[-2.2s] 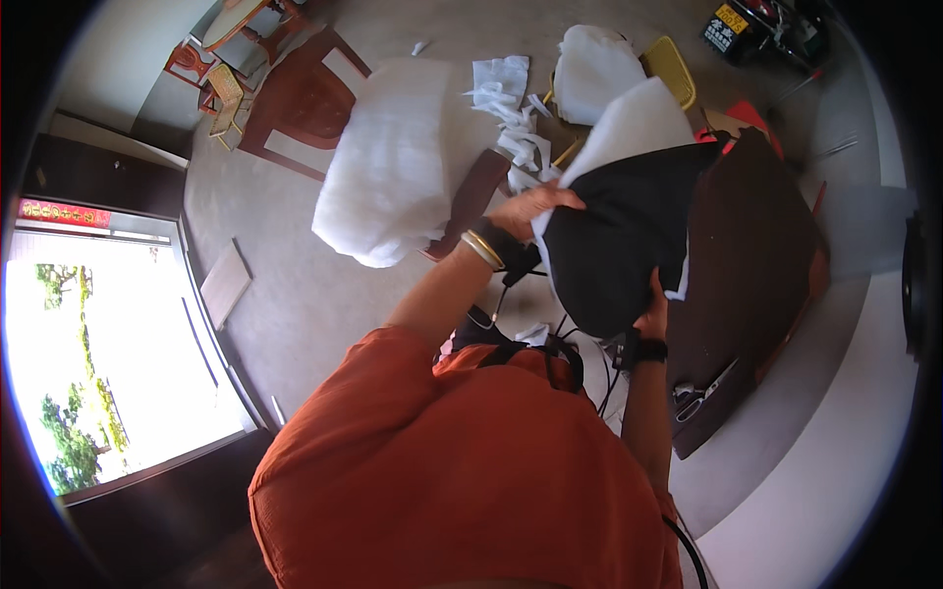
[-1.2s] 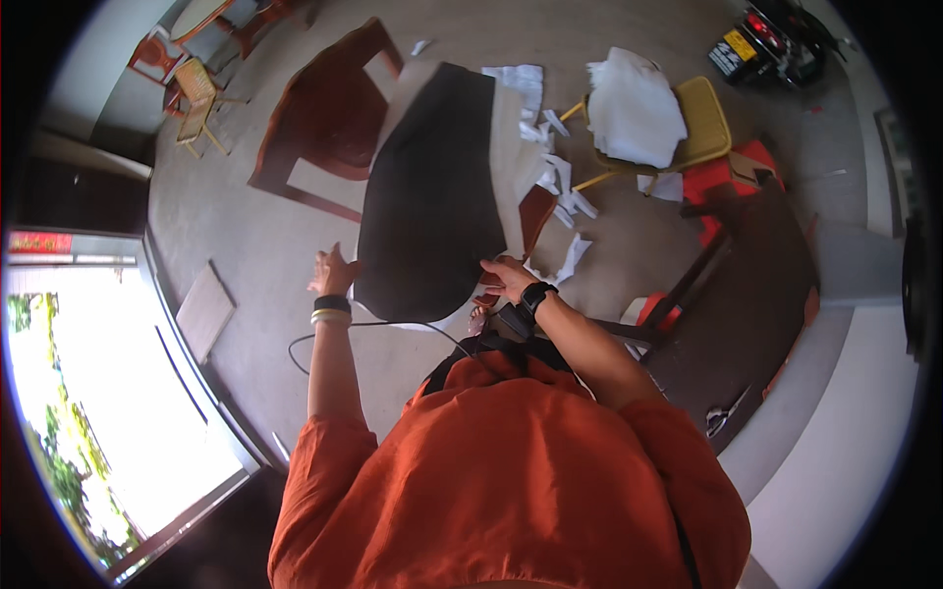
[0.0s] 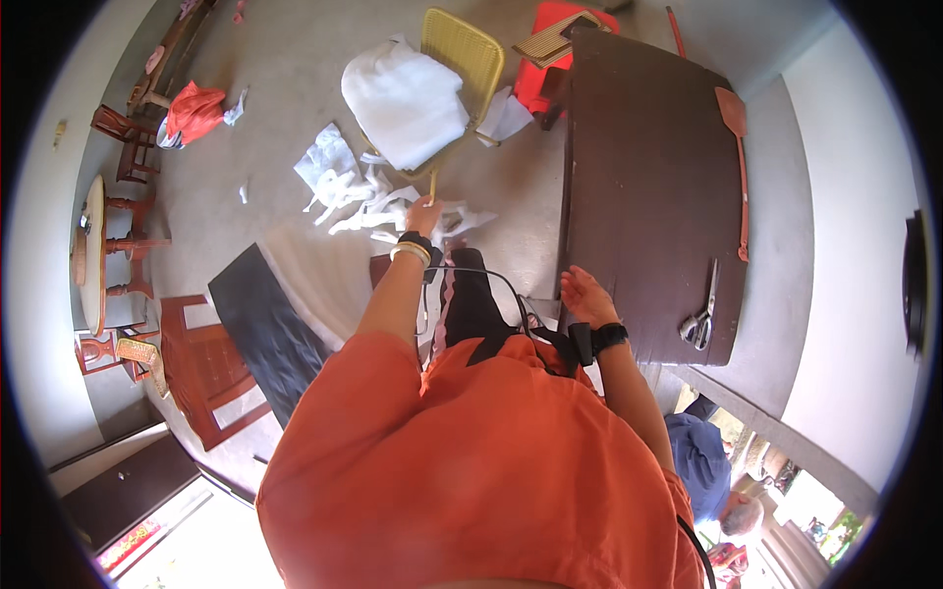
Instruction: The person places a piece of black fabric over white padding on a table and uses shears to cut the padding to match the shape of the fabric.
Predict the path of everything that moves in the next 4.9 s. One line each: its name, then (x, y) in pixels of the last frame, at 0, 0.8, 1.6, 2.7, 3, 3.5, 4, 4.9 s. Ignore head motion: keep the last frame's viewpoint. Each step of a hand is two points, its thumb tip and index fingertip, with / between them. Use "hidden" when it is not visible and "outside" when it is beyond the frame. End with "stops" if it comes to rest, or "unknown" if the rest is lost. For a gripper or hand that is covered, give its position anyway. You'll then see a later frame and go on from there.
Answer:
white padding sheet: (404, 103) (400, 95) (402, 57) (542, 69) (607, 194) (668, 189) (683, 224) (683, 224)
left hand: (439, 200)/(427, 194) (407, 152)/(407, 152) (402, 101)/(405, 106) (443, 51)/(457, 55) (586, 97)/(583, 104) (628, 98)/(625, 94) (541, 126)/(533, 119) (305, 231)/(284, 234)
right hand: (576, 270)/(569, 265) (517, 218)/(511, 220) (445, 100)/(445, 116) (649, 193)/(648, 185) (630, 336)/(635, 343) (632, 338)/(639, 346) (623, 270)/(638, 259) (489, 212)/(485, 214)

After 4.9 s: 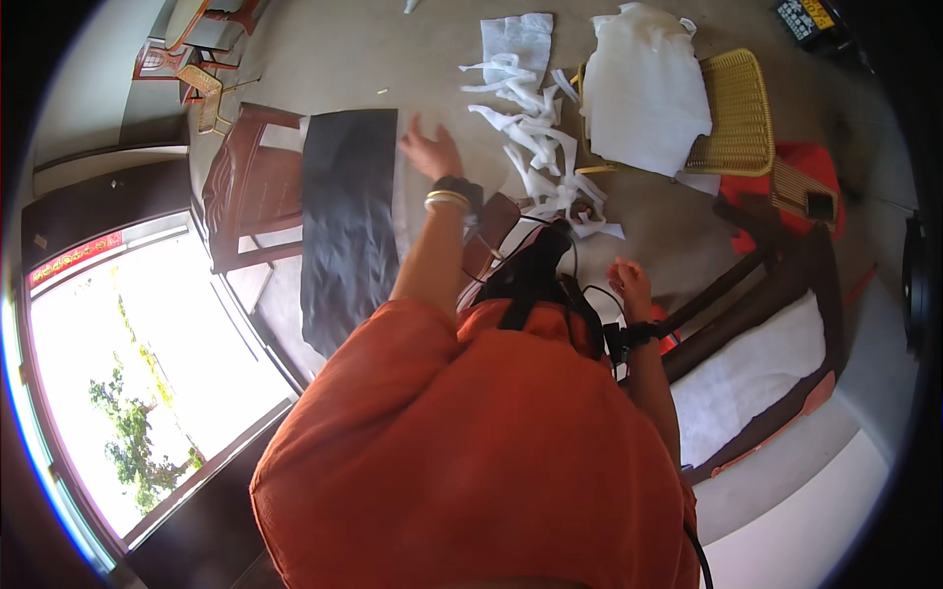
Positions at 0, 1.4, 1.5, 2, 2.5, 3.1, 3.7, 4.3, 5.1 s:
black fabric piece: (351, 221) (794, 385) (803, 379) (806, 408) (766, 454) (752, 402) (756, 378) (723, 386) (727, 373)
left hand: (442, 128)/(417, 115) (807, 418)/(811, 405) (806, 436)/(810, 424) (792, 449)/(795, 441) (816, 431)/(825, 424) (794, 322)/(791, 311) (819, 282)/(814, 261) (799, 358)/(786, 345) (795, 291)/(811, 286)
right hand: (621, 263)/(617, 257) (695, 342)/(718, 335) (693, 343)/(707, 341) (739, 394)/(738, 392) (675, 460)/(673, 455) (659, 452)/(661, 427) (649, 439)/(650, 426) (648, 441)/(644, 439) (600, 414)/(591, 409)

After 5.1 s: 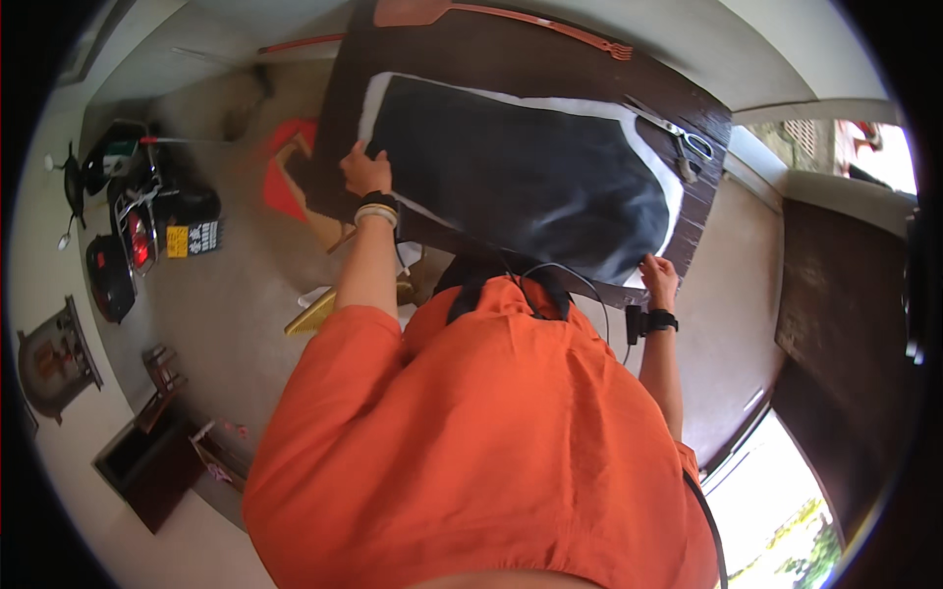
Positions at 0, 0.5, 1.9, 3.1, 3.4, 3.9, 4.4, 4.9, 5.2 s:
metal shears: (678, 138) (678, 138) (678, 138) (678, 138) (678, 138) (664, 133) (676, 155) (647, 334) (571, 335)
left hand: (382, 150)/(359, 138) (366, 162)/(348, 154) (372, 163)/(355, 155) (398, 125)/(390, 101) (533, 172)/(555, 148) (575, 199)/(593, 174) (610, 243)/(636, 239) (580, 279)/(604, 282) (603, 249)/(630, 249)
right hand: (647, 250)/(648, 255) (650, 237)/(652, 240) (632, 252)/(633, 249) (663, 258)/(662, 262) (693, 204)/(695, 197) (682, 165)/(684, 147) (674, 190)/(684, 173) (631, 331)/(640, 332) (552, 336)/(561, 334)

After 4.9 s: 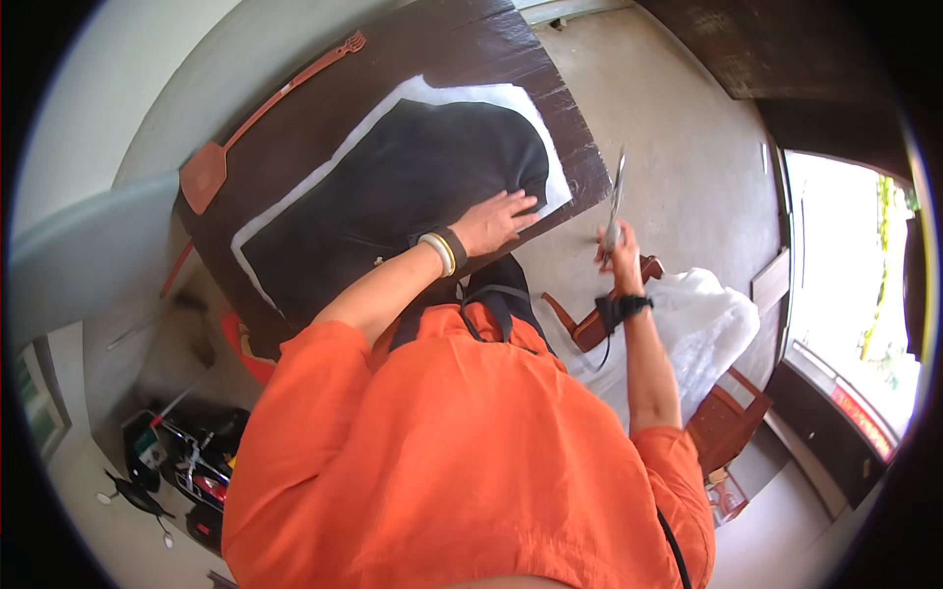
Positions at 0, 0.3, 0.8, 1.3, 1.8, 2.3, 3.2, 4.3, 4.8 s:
metal shears: (613, 218) (554, 278) (542, 260) (538, 257) (539, 241) (554, 217) (562, 211) (566, 187) (574, 193)
left hand: (517, 231)/(537, 214) (509, 191)/(529, 170) (511, 210)/(540, 169) (506, 208)/(535, 156) (509, 209)/(529, 150) (512, 212)/(532, 147) (504, 215)/(519, 147) (515, 192)/(509, 130) (509, 192)/(502, 129)
right hand: (600, 227)/(612, 218) (542, 293)/(550, 282) (529, 287)/(540, 267) (524, 274)/(534, 263) (526, 249)/(535, 243) (542, 229)/(552, 220) (557, 235)/(555, 213) (564, 209)/(558, 194) (579, 213)/(574, 205)

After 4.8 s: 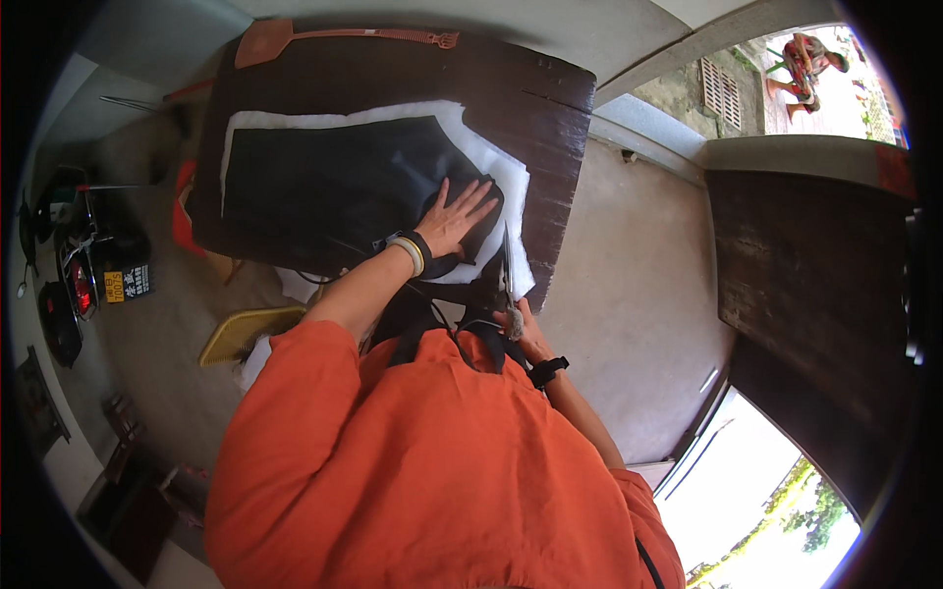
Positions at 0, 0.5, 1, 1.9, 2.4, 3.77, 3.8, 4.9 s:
metal shears: (510, 290) (508, 254) (537, 248) (549, 220) (535, 217) (517, 202) (519, 204) (478, 174)
left hand: (461, 248)/(496, 197) (465, 247)/(498, 197) (462, 252)/(499, 199) (482, 222)/(478, 167) (478, 223)/(465, 161) (480, 226)/(463, 163) (480, 227)/(463, 164) (455, 182)/(429, 124)
right hand: (501, 308)/(504, 299) (495, 265)/(505, 259) (535, 259)/(538, 251) (552, 238)/(547, 209) (533, 230)/(530, 198) (517, 219)/(519, 190) (519, 220)/(519, 192) (476, 196)/(486, 170)

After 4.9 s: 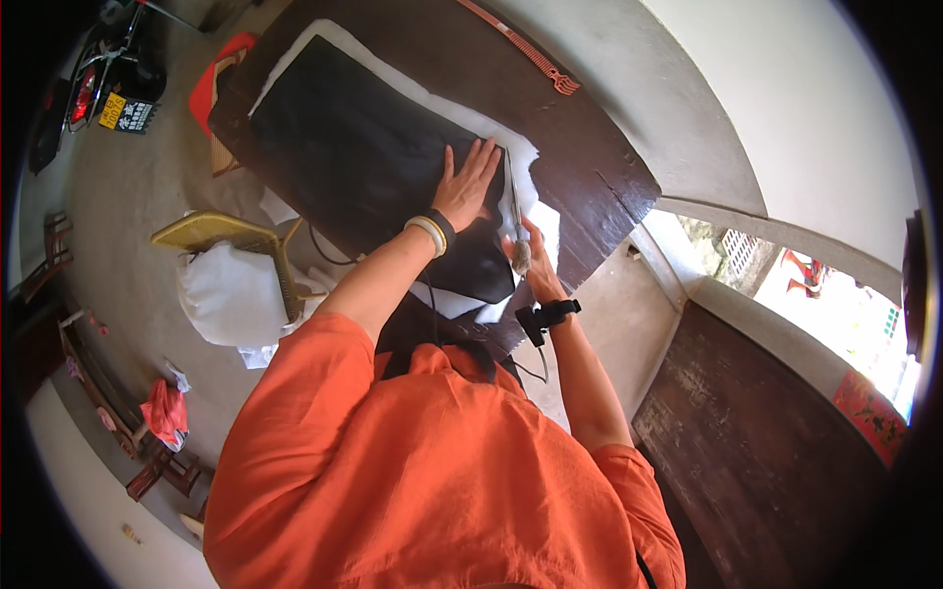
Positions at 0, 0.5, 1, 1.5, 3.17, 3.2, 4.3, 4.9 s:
black fabric piece: (380, 159) (380, 159) (380, 159) (380, 159) (380, 159) (380, 159) (380, 159) (413, 166)
metal shears: (517, 224) (513, 202) (553, 192) (594, 165) (599, 195) stops
white padding offcut strip: hidden hidden (530, 206) (530, 206) (455, 254) (448, 261) hidden hidden
right hand: (500, 238)/(519, 215) (498, 213)/(518, 196) (534, 212)/(557, 180) (565, 208)/(572, 178) (444, 346)/(433, 319) (433, 354)/(422, 326) (517, 259)/(516, 245) (526, 279)/(540, 276)

